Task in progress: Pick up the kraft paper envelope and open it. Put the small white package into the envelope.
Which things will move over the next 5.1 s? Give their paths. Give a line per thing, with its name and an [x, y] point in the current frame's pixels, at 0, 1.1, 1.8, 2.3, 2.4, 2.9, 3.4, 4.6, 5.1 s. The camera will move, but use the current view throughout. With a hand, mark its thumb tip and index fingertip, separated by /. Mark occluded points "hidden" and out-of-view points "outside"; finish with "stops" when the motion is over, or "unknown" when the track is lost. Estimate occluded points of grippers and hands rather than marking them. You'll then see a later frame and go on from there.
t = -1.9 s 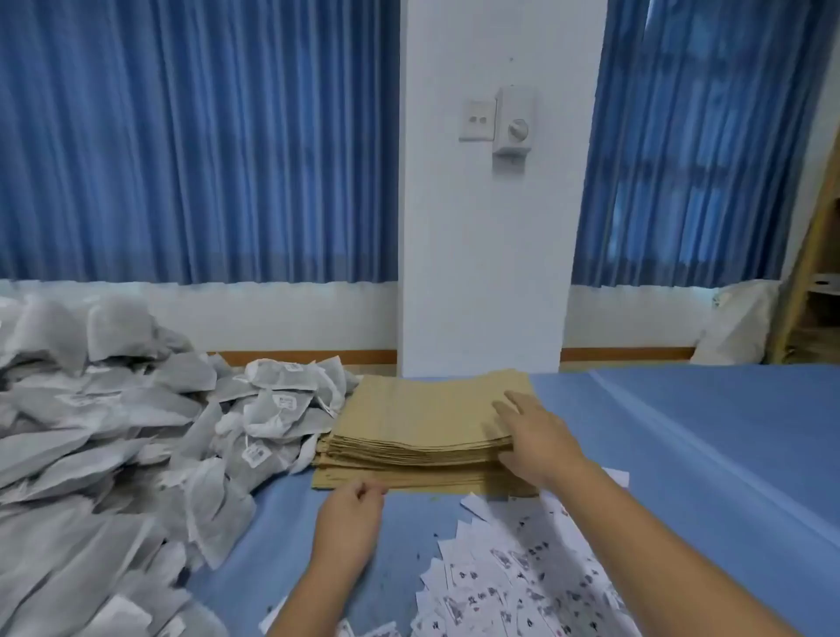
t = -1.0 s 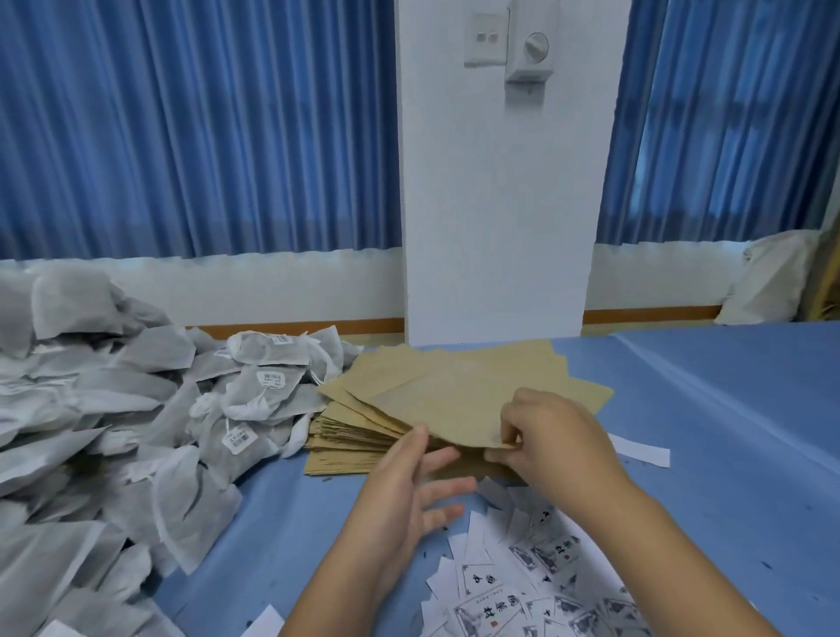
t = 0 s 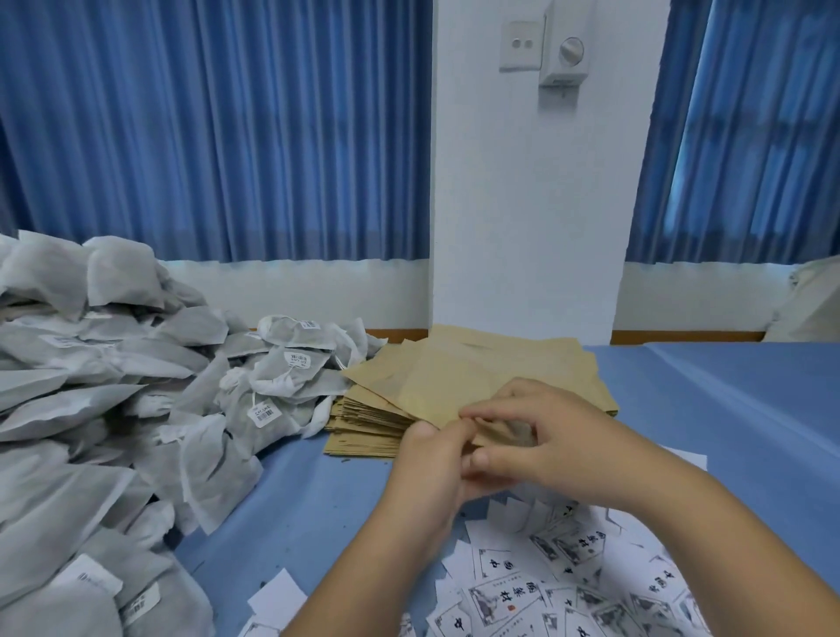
kraft paper envelope: [492, 387] [498, 399] [492, 406] [487, 385] [490, 375] [491, 391] [487, 386] [460, 417] [456, 417]
small white sachet with tag: [260, 412] [260, 412] [260, 412] [260, 412] [260, 412] [260, 412] [260, 412] [270, 407] [282, 402]
left hand: [479, 428]/[501, 436] [487, 434]/[511, 430] [475, 438]/[497, 426] [481, 445]/[512, 435] [474, 446]/[505, 433] [448, 459]/[451, 427] [451, 450]/[452, 418] [277, 426]/[261, 418] [299, 415]/[297, 418]
right hand: [466, 452]/[451, 422] [498, 417]/[502, 434] [487, 406]/[496, 421] [478, 440]/[464, 394] [482, 447]/[481, 425] [538, 384]/[521, 372] [542, 385]/[490, 352] [462, 394]/[416, 380] [457, 401]/[409, 391]

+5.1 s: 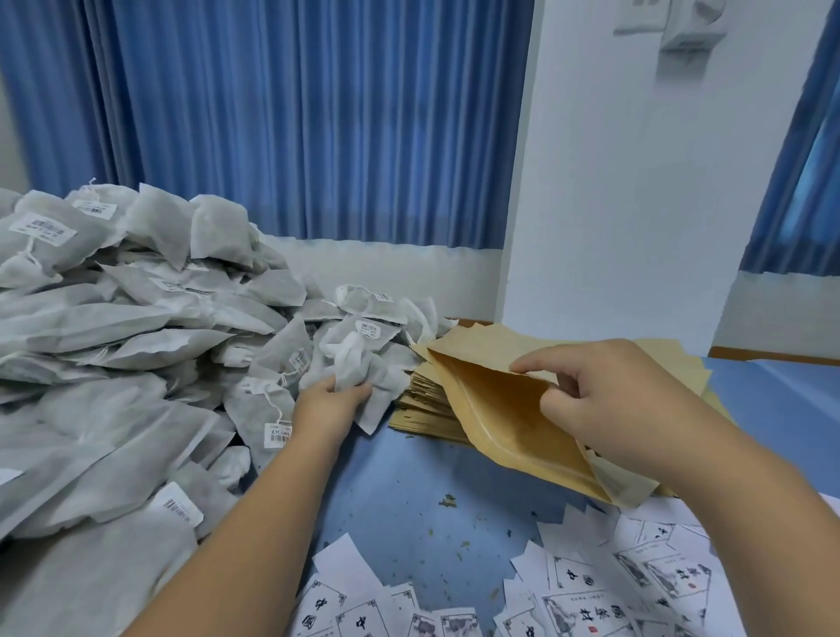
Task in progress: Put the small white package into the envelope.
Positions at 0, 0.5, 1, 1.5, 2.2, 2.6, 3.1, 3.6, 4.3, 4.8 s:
kraft paper envelope: [545, 407] [546, 402] [565, 398] [595, 402] [582, 399] [538, 393] [533, 330] [526, 353] [544, 386] [534, 389]
small white sachet with tag: [352, 370] [355, 371] [407, 294] [563, 393] [580, 389] [540, 372] [540, 365] [540, 359] [538, 388] [531, 386]
left hand: [369, 385]/[366, 387] [373, 382]/[350, 384] [416, 316]/[390, 284] [555, 422]/[529, 376] [570, 424]/[580, 367] [531, 394]/[529, 372] [523, 410]/[524, 385] [523, 461]/[541, 368] [424, 320]/[428, 342] [398, 345]/[393, 291]
right hand: [550, 389]/[495, 371] [556, 385]/[503, 367] [558, 371]/[509, 346] [582, 345]/[546, 345] [597, 324]/[571, 338] [545, 325]/[513, 339] [520, 330]/[496, 337] [555, 307]/[520, 307] [576, 346]/[554, 335] [556, 355]/[545, 353]

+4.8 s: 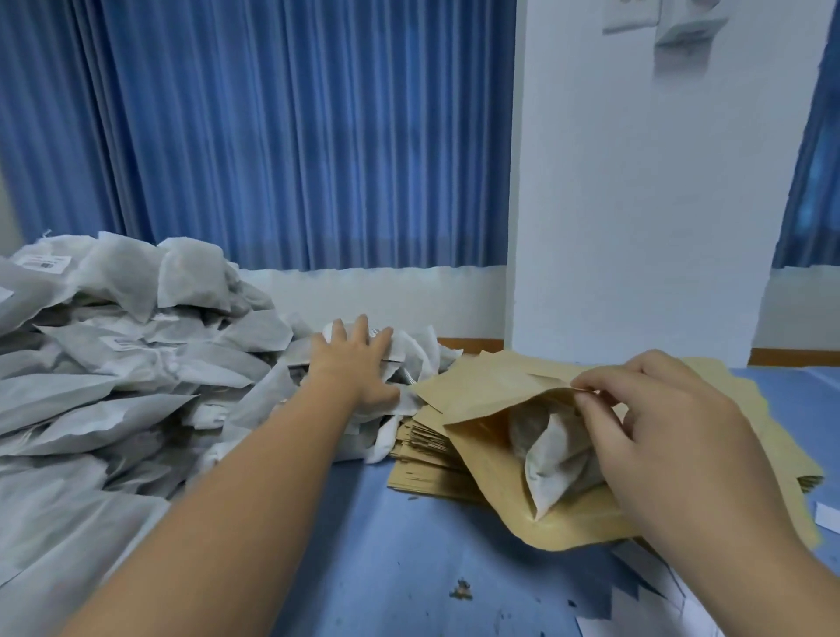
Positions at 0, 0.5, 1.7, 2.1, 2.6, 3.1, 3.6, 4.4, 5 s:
kraft paper envelope: [558, 447] [558, 444] [592, 457] [587, 446] [553, 433] [595, 389] [603, 447] [584, 424] [553, 427]
small white sachet with tag: hidden [357, 389] [556, 476] [592, 443] [568, 432] [549, 424] [607, 465] [559, 402] [534, 405]
left hand: [395, 386]/[387, 324] [371, 394]/[368, 351] [548, 478]/[539, 441] [557, 474]/[540, 425] [556, 466]/[545, 426] [582, 497]/[572, 472] [576, 440]/[568, 431] [589, 544]/[592, 436] [559, 491]/[564, 459]
right hand: [582, 401]/[567, 398] [574, 403]/[559, 409] [584, 428]/[544, 408] [618, 412]/[564, 389] [558, 390]/[541, 389] [564, 388]/[544, 383] [607, 363]/[586, 363] [614, 332]/[588, 330] [574, 356]/[551, 351]

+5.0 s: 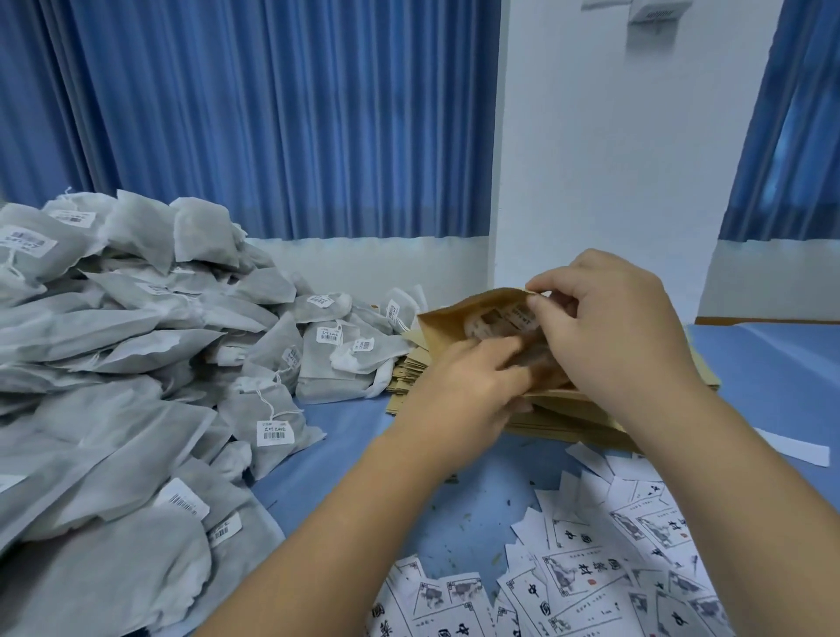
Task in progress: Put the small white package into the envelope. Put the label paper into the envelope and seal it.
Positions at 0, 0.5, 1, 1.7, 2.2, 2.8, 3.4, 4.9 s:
kraft paper envelope: [518, 341] [526, 370] [530, 370] [543, 371] [512, 356] [452, 344] [511, 374] [540, 396]
small white sachet with tag: [505, 328] [512, 354] [513, 350] [535, 341] [512, 340] hidden hidden hidden
small white sachet with tag: [266, 422] [265, 409] [315, 416] [492, 348] [542, 399] [528, 390] [514, 382] [532, 410]
left hand: [523, 392]/[527, 372] [318, 426]/[292, 395] [339, 419]/[344, 415] [505, 341]/[503, 330] [555, 403]/[547, 411] [476, 381]/[480, 405] [479, 347]/[476, 291] [490, 384]/[503, 357]
right hand: [535, 288]/[519, 286] [536, 297]/[524, 300] [542, 294]/[528, 299] [536, 295]/[521, 298] [520, 280]/[504, 286] [481, 291]/[464, 291] [534, 301]/[515, 298] [546, 564]/[607, 601]

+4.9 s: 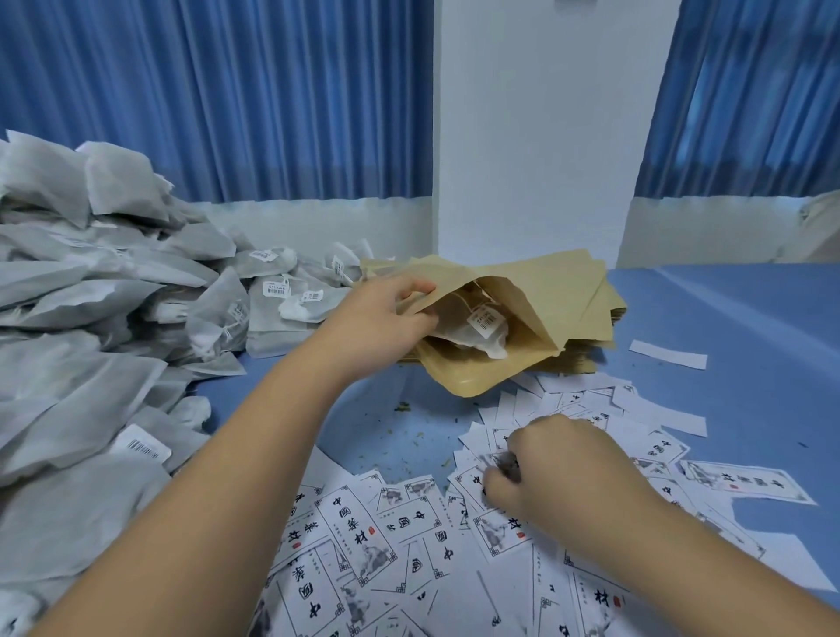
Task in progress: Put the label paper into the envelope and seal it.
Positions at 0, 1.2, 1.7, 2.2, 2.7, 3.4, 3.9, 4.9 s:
kraft paper envelope: [479, 322] [484, 302] [482, 294] [476, 292] [498, 289] [516, 303] [514, 340] [352, 470]
small white sachet with tag: [470, 326] [470, 305] hidden hidden hidden [512, 290] [523, 322] hidden
printed white paper label: [505, 470] [464, 339] [461, 328] [458, 318] [473, 321] [497, 327] [492, 355] hidden
left hand: [435, 313]/[446, 290] [452, 276]/[478, 268] [451, 269]/[473, 291] [431, 251]/[440, 293] [446, 243]/[477, 267] [454, 252]/[492, 245] [475, 350]/[493, 276] [170, 622]/[273, 531]
right hand: [487, 457]/[535, 476] [473, 344]/[466, 342] [458, 328]/[453, 344] [471, 319]/[424, 307] [453, 316]/[450, 314] [562, 386]/[561, 321] [593, 392]/[584, 382] [463, 559]/[435, 539]

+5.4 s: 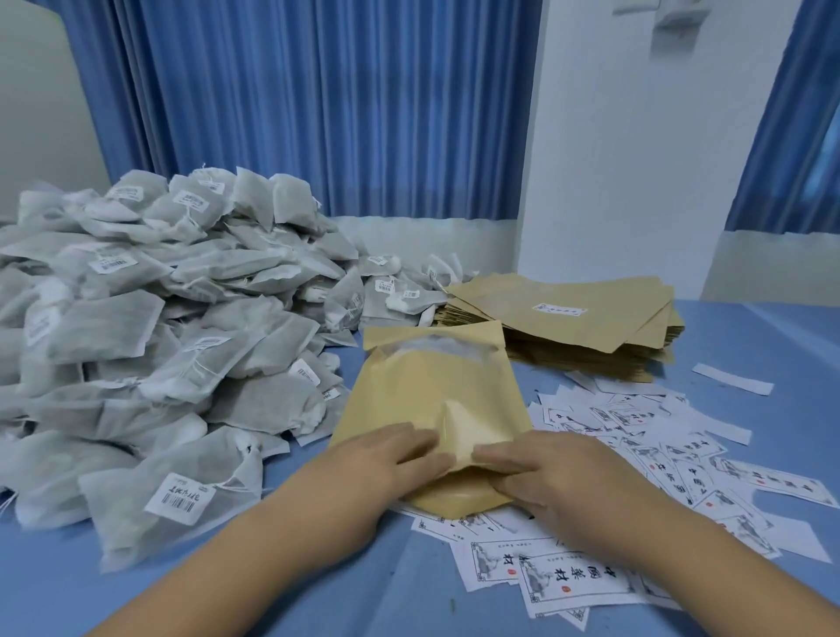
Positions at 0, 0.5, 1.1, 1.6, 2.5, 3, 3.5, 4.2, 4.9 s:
kraft paper envelope: [436, 414] [441, 406] [436, 392] [440, 397] [445, 397] [448, 395] [451, 394] [467, 386] [452, 379]
left hand: [370, 499]/[448, 457] [404, 497]/[429, 470] [365, 467]/[353, 475] [371, 467]/[369, 465] [389, 469]/[390, 464] [430, 486]/[428, 479] [452, 474]/[450, 469] [422, 432]/[415, 437] [376, 411]/[342, 366]
right hand: [511, 508]/[487, 498] [486, 488]/[461, 479] [510, 468]/[510, 465] [537, 467]/[525, 457] [515, 459]/[514, 458] [512, 459]/[520, 471] [513, 446]/[516, 461] [528, 445]/[546, 449] [528, 436]/[509, 435]

